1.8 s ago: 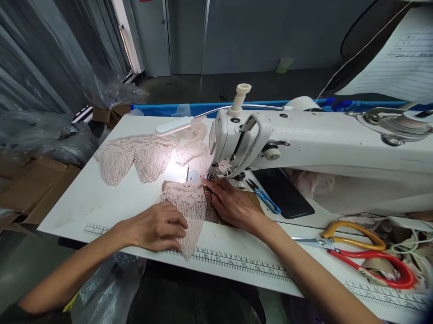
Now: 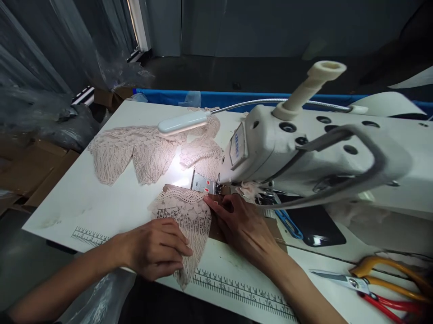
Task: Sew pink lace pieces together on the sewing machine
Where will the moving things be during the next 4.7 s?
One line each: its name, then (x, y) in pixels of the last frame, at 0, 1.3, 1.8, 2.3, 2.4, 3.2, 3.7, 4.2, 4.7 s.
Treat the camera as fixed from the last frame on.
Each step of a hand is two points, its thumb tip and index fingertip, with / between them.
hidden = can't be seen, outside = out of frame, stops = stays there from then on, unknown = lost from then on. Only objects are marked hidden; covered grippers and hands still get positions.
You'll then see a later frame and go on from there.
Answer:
pink lace piece: (187, 219) (189, 228) (187, 233) (190, 225) stops
left hand: (183, 265)/(184, 267) (192, 280)/(206, 260) (205, 215)/(209, 206) (209, 207)/(212, 193) (209, 205)/(212, 191) (212, 205)/(213, 192) (209, 204)/(215, 192) (208, 205)/(214, 195) (210, 207)/(215, 201)
right hand: (222, 215)/(206, 198) (221, 231)/(202, 224) (221, 231)/(202, 224) (226, 223)/(208, 211) (226, 221)/(209, 209) stops

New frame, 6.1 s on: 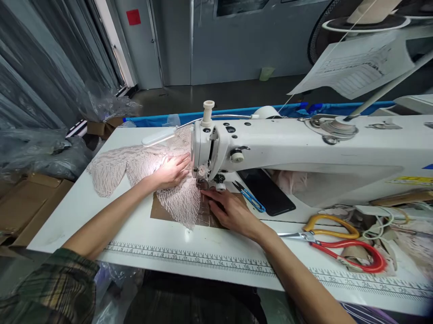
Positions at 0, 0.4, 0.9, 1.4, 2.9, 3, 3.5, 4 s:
left hand: (187, 171)/(189, 165) (186, 218)/(183, 217) (193, 210)/(195, 195) (179, 203)/(196, 201) (190, 210)/(196, 213) (191, 211)/(195, 213) (187, 212)/(188, 217) (187, 210)/(191, 212)
right hand: (211, 200)/(199, 190) (218, 201)/(206, 195) (197, 203)/(196, 206) (192, 233)/(187, 220) (209, 201)/(198, 192) (209, 205)/(195, 199) (208, 206)/(195, 204) (208, 205)/(195, 199)

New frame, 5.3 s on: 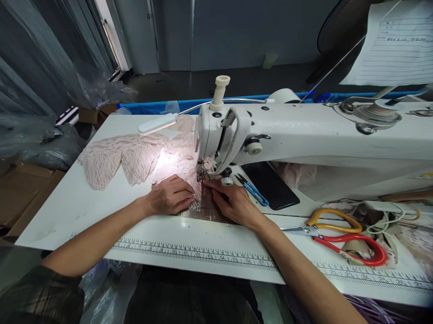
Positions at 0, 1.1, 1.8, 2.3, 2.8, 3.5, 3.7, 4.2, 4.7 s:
pink lace piece: (186, 177) (185, 178) (184, 170) (183, 166) (183, 165) (182, 161) (182, 159) (182, 157) (180, 155)
left hand: (194, 198)/(193, 199) (193, 216)/(194, 207) (194, 206)/(193, 199) (192, 203)/(195, 194) (193, 203)/(195, 189) (195, 202)/(194, 184) (195, 203)/(195, 182) (194, 196)/(194, 181) (193, 186)/(192, 174)
right hand: (213, 191)/(202, 183) (209, 201)/(197, 195) (207, 196)/(198, 188) (209, 192)/(199, 183) (208, 196)/(197, 187) (211, 193)/(201, 187) (216, 184)/(211, 191) (212, 182)/(209, 182) (216, 184)/(211, 183)

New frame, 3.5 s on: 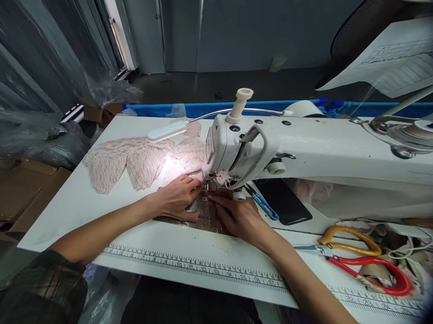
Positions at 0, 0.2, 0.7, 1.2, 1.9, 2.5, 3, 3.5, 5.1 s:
pink lace piece: (189, 167) (189, 165) (189, 163) (187, 160) (182, 158) (183, 159) (187, 154) (192, 149) (192, 149)
left hand: (201, 212)/(200, 192) (201, 213)/(201, 190) (200, 205)/(201, 189) (200, 195)/(199, 182) (196, 188)/(198, 176) (198, 181)/(195, 164) unknown
right hand: (218, 203)/(207, 196) (225, 195)/(218, 201) (221, 193)/(216, 192) (224, 194)/(218, 192) (223, 194)/(220, 198) (223, 192)/(219, 189) (226, 194)/(218, 192) (222, 193)/(217, 189) (221, 194)/(216, 191)

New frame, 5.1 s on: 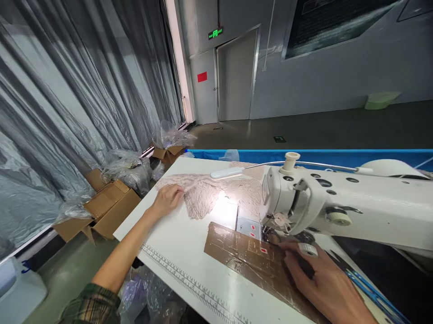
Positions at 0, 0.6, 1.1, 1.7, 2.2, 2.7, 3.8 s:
pink lace piece: (184, 192) (248, 288) outside (266, 281) (240, 277) (228, 270) (232, 266)
left hand: (181, 193)/(183, 195) (281, 285)/(300, 275) (250, 291)/(266, 276) (243, 279)/(252, 265) (232, 242)/(242, 236) (234, 253)/(227, 224) (234, 256)/(226, 226)
right hand: (287, 253)/(280, 249) (264, 273)/(256, 273) outside (299, 273)/(314, 278) (251, 254)/(245, 246) (271, 267)/(251, 246) (271, 271)/(257, 258)

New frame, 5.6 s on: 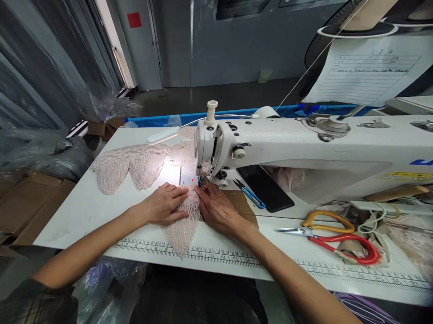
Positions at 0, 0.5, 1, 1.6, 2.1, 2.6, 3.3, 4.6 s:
left hand: (188, 214)/(189, 199) (188, 190)/(185, 192) (191, 197)/(191, 182) (192, 195)/(192, 178) (194, 195)/(192, 178) (195, 196)/(192, 179) (196, 186)/(194, 179) (189, 203)/(200, 192)
right hand: (203, 200)/(192, 188) (207, 193)/(200, 185) (191, 195)/(195, 196) (196, 193)/(195, 188) (195, 192)/(195, 184) (196, 191)/(197, 186) (210, 214)/(195, 207) (207, 222)/(198, 221)

